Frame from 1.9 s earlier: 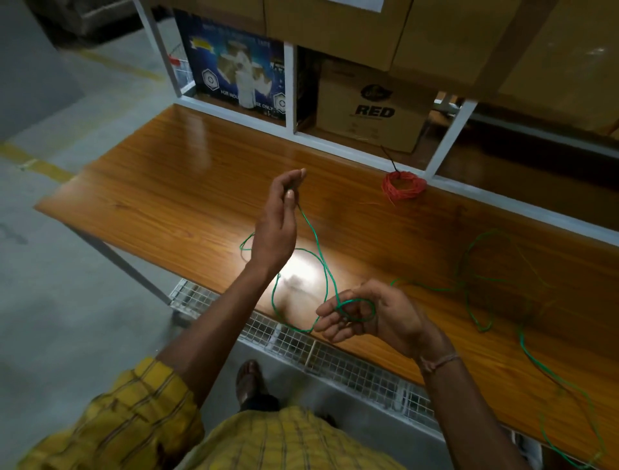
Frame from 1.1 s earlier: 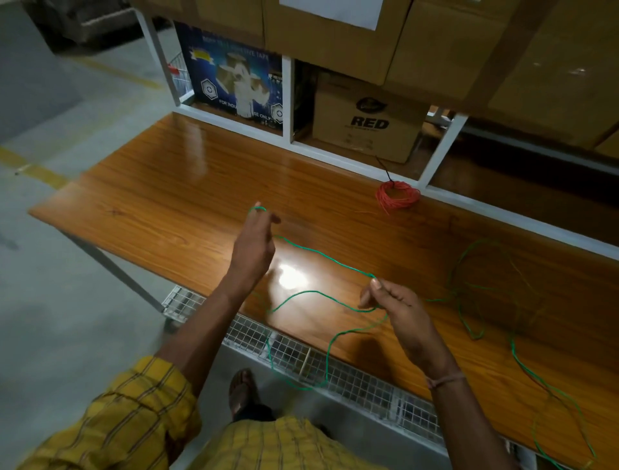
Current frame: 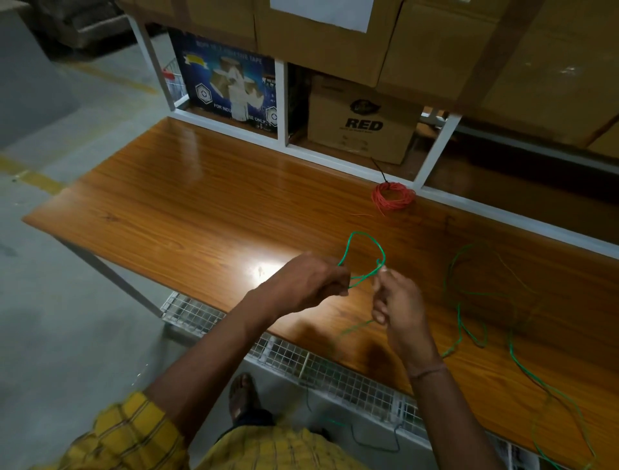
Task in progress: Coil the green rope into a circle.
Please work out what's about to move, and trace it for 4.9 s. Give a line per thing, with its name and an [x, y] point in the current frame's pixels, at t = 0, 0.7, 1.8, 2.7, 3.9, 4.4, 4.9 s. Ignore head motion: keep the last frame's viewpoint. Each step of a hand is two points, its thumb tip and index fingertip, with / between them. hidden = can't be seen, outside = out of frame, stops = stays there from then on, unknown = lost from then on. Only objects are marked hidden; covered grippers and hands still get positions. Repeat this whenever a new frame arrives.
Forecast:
green rope: [372, 266] [368, 263] [365, 288] [324, 224] [306, 233] [335, 240] [322, 233]
left hand: [344, 287]/[337, 286] [319, 199]/[330, 186] [360, 223]/[381, 229] [301, 230]/[318, 226] [303, 179]/[311, 165] [329, 248]/[349, 245] [320, 218]/[345, 207]
right hand: [382, 267]/[379, 289] [391, 289]/[382, 293] [377, 242]/[370, 251] [341, 227]/[336, 235] [305, 297]/[309, 291] [370, 200]/[367, 214] [337, 249]/[332, 261]

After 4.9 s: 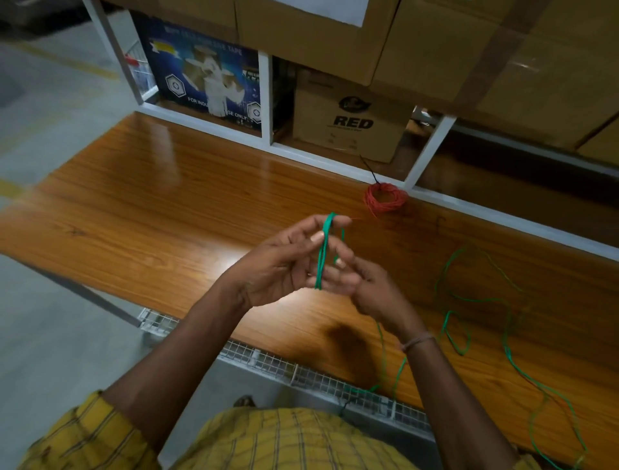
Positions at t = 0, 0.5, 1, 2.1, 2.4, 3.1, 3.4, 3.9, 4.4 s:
green rope: [324, 250] [308, 246] [329, 254] [326, 257] [334, 267] [324, 261] [311, 252] [315, 230] [299, 214]
left hand: [326, 239]/[351, 225] [309, 229]/[316, 216] [327, 253]/[352, 256] [321, 255]/[330, 249] [324, 266]/[345, 266] [319, 265]/[314, 284] [305, 257]/[296, 271] [306, 207]/[322, 215] [307, 223]/[300, 229]
right hand: [339, 264]/[333, 276] [331, 299]/[327, 305] [367, 224]/[368, 236] [358, 267]/[355, 276] [374, 227]/[369, 238] [362, 228]/[359, 241] [366, 251]/[360, 255] [311, 274]/[306, 291] [324, 282]/[323, 291]

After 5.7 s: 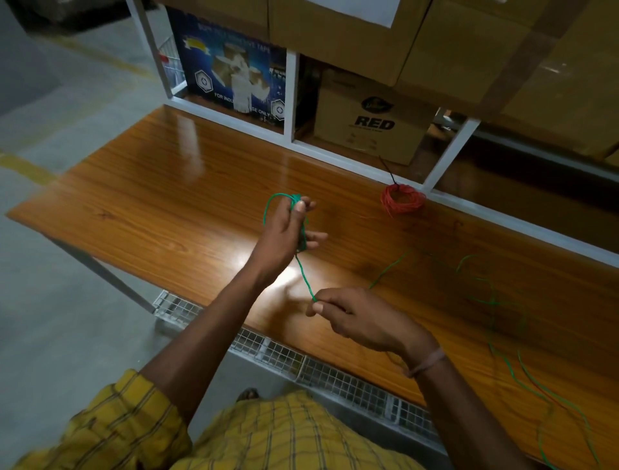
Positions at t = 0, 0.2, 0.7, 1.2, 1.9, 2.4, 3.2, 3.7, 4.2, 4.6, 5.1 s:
green rope: [298, 215] [312, 217] [335, 262] [321, 222] [342, 279] [347, 247] [338, 214] [350, 253] [323, 214] [314, 196] [340, 242]
left hand: [303, 204]/[312, 204] [323, 223]/[329, 223] [336, 240]/[362, 258] [318, 203]/[335, 198] [341, 254]/[363, 275] [341, 220]/[376, 239] [346, 225]/[353, 219] [354, 240]/[375, 253] [320, 193]/[350, 192] [328, 205]/[331, 187] [345, 242]/[358, 251]
right hand: [314, 304]/[314, 317] [335, 275]/[334, 289] [367, 236]/[368, 249] [327, 297]/[321, 302] [380, 247]/[373, 245] [365, 251]/[356, 270] [334, 293]/[340, 300] [391, 213]/[386, 225] [350, 253]/[338, 264] [336, 281]/[327, 284] [404, 204]/[392, 216]

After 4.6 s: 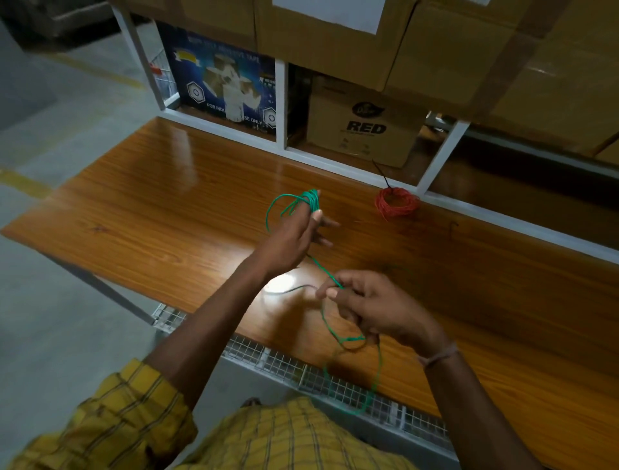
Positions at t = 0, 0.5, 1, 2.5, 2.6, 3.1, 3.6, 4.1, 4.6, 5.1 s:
green rope: [305, 204] [332, 250] [321, 209] [330, 211] [322, 197] [322, 215] [333, 216] [309, 182] [325, 246] [335, 209]
left hand: [319, 212]/[321, 194] [337, 249]/[350, 258] [323, 193]/[344, 197] [327, 190]/[359, 202] [315, 178]/[344, 180] [327, 217]/[333, 231] [321, 191]/[363, 208] [331, 194]/[334, 190] [335, 245]/[330, 269] [323, 182]/[361, 196]
right hand: [329, 289]/[320, 293] [394, 209]/[383, 221] [325, 255]/[315, 277] [349, 238]/[344, 253] [335, 255]/[329, 276] [370, 237]/[361, 250] [350, 243]/[342, 261] [333, 287]/[325, 288] [376, 250]/[360, 237] [344, 269]/[343, 265]

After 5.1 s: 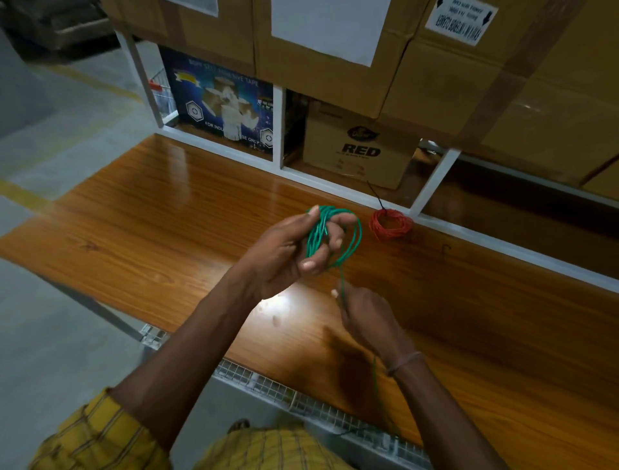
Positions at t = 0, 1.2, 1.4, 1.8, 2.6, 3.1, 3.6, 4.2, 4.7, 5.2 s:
green rope: [329, 235] [321, 245] [297, 211] [290, 227] [303, 227] [315, 236] [301, 271] [309, 271] [366, 275] [395, 290]
left hand: [317, 211]/[355, 225] [314, 221]/[350, 237] [282, 182]/[317, 190] [314, 230]/[310, 255] [303, 189]/[318, 207] [325, 228]/[323, 258] [292, 222]/[307, 281] [312, 229]/[308, 263] [365, 237]/[358, 260] [393, 251]/[386, 267]
right hand: [337, 294]/[336, 289] [347, 258]/[340, 268] [313, 293]/[305, 304] [346, 258]/[347, 265] [304, 295]/[305, 310] [333, 249]/[347, 266] [344, 229]/[319, 226] [326, 267]/[324, 264] [383, 274]/[382, 277] [411, 285]/[422, 260]

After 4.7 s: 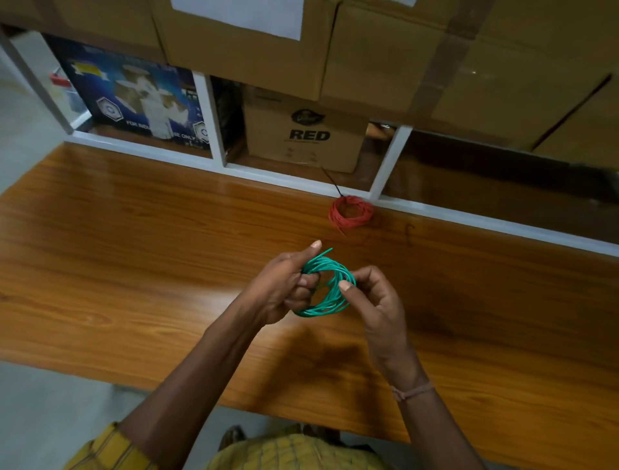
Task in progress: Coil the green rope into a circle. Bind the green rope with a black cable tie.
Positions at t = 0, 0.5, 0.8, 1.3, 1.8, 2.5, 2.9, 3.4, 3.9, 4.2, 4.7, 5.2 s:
green rope: [326, 286] [361, 293] [378, 301] [392, 294] [368, 296] [337, 296] [319, 288] [307, 287] [312, 290] [321, 290] [329, 293] [332, 297]
black cable tie: [409, 234] [409, 234] [409, 234] [409, 234] [410, 232] [399, 259] [336, 287] [320, 280] [325, 286] [342, 265] [345, 257] [347, 260]
left hand: [320, 242]/[315, 271] [354, 250]/[348, 268] [371, 253]/[364, 276] [380, 267]/[379, 274] [354, 271]/[352, 280] [324, 269]/[322, 278] [309, 258]/[307, 269] [308, 253]/[306, 262] [314, 258]/[311, 267] [321, 258]/[314, 248] [323, 259]/[326, 263] [328, 264]/[330, 268]
right hand: [343, 283]/[344, 285] [376, 286]/[385, 256] [393, 288]/[389, 271] [403, 279]/[398, 266] [407, 239]/[410, 248] [408, 256]/[401, 249] [352, 284]/[343, 281] [328, 274]/[330, 285] [333, 281]/[335, 294] [338, 269]/[350, 254] [342, 266]/[351, 260] [348, 273]/[354, 264]

